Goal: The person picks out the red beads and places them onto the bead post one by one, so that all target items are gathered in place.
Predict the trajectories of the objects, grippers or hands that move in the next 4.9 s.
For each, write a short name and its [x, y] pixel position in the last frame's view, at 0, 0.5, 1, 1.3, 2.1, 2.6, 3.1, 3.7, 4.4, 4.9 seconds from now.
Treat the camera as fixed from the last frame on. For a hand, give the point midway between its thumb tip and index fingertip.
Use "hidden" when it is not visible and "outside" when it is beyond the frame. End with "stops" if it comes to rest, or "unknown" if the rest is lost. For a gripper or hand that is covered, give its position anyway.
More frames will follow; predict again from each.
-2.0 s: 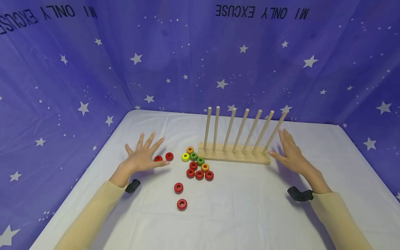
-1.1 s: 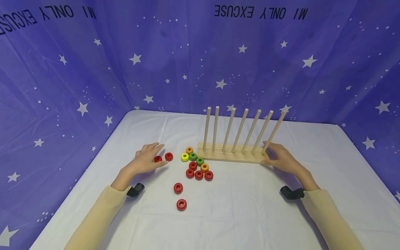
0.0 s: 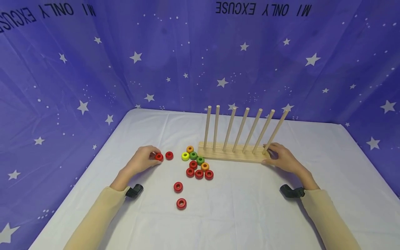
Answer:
red ring bead: [159, 157] [165, 148] [174, 139] [181, 130] [199, 112] [204, 105] [208, 103] [206, 108] [205, 117] [204, 124]
left hand: [159, 159] [165, 150] [175, 140] [181, 131] [199, 113] [205, 106] [209, 104] [208, 109] [206, 118] [205, 125]

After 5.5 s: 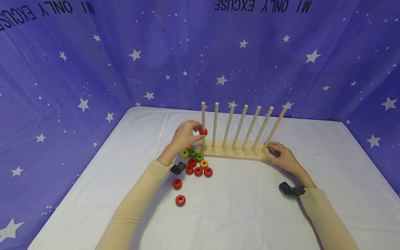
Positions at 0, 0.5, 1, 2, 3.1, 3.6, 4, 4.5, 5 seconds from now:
red ring bead: [203, 132] [204, 139] [204, 140] [203, 145] stops
red ring bead: [168, 152] [168, 152] [168, 152] [168, 152] [168, 152] [167, 154] [168, 154] [171, 149] [174, 143]
left hand: [203, 133] [203, 141] [203, 143] [199, 144] [167, 146] [168, 153] [169, 153] [172, 150] [175, 142]

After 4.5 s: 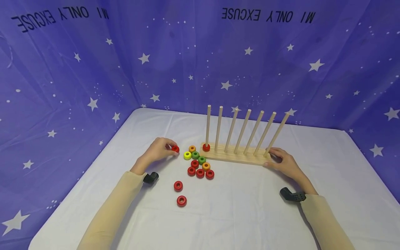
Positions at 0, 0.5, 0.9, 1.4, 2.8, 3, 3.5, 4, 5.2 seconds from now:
red ring bead: [176, 149] [179, 143] [181, 137] [188, 132] [203, 106] [205, 105] [208, 104] [209, 104] [209, 111]
left hand: [176, 151] [179, 143] [182, 138] [189, 133] [204, 107] [205, 105] [209, 104] [210, 105] [209, 112]

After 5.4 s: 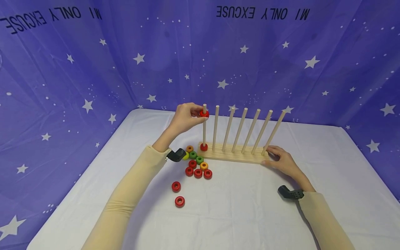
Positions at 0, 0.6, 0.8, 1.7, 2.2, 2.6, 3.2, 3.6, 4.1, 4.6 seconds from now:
red ring bead: [204, 114] [203, 125] [204, 126] [203, 133] [203, 138] [203, 142] stops
left hand: [205, 115] [204, 126] [204, 128] [204, 135] [204, 140] [204, 144] [204, 146] [199, 144] [190, 156] [189, 161]

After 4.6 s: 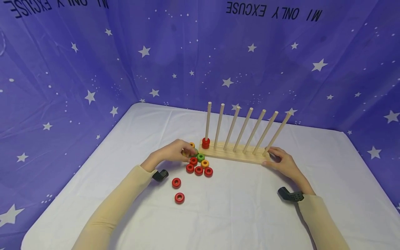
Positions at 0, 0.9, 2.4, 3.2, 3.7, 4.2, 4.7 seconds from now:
red ring bead: [193, 161] [193, 161] [196, 145] [198, 131] [201, 121] [205, 108] [207, 101]
left hand: [192, 159] [194, 162] [196, 147] [199, 133] [202, 123] [206, 110] [208, 102]

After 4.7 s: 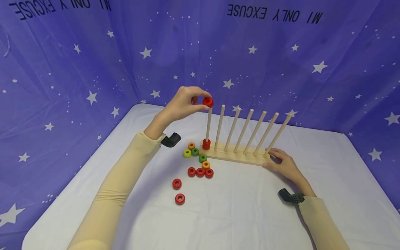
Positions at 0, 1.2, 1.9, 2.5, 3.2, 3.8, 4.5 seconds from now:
red ring bead: [208, 102] [211, 103] [210, 108] [209, 113] [207, 124] [207, 131] [206, 136]
left hand: [209, 103] [212, 104] [211, 109] [209, 114] [208, 126] [208, 133] [207, 138]

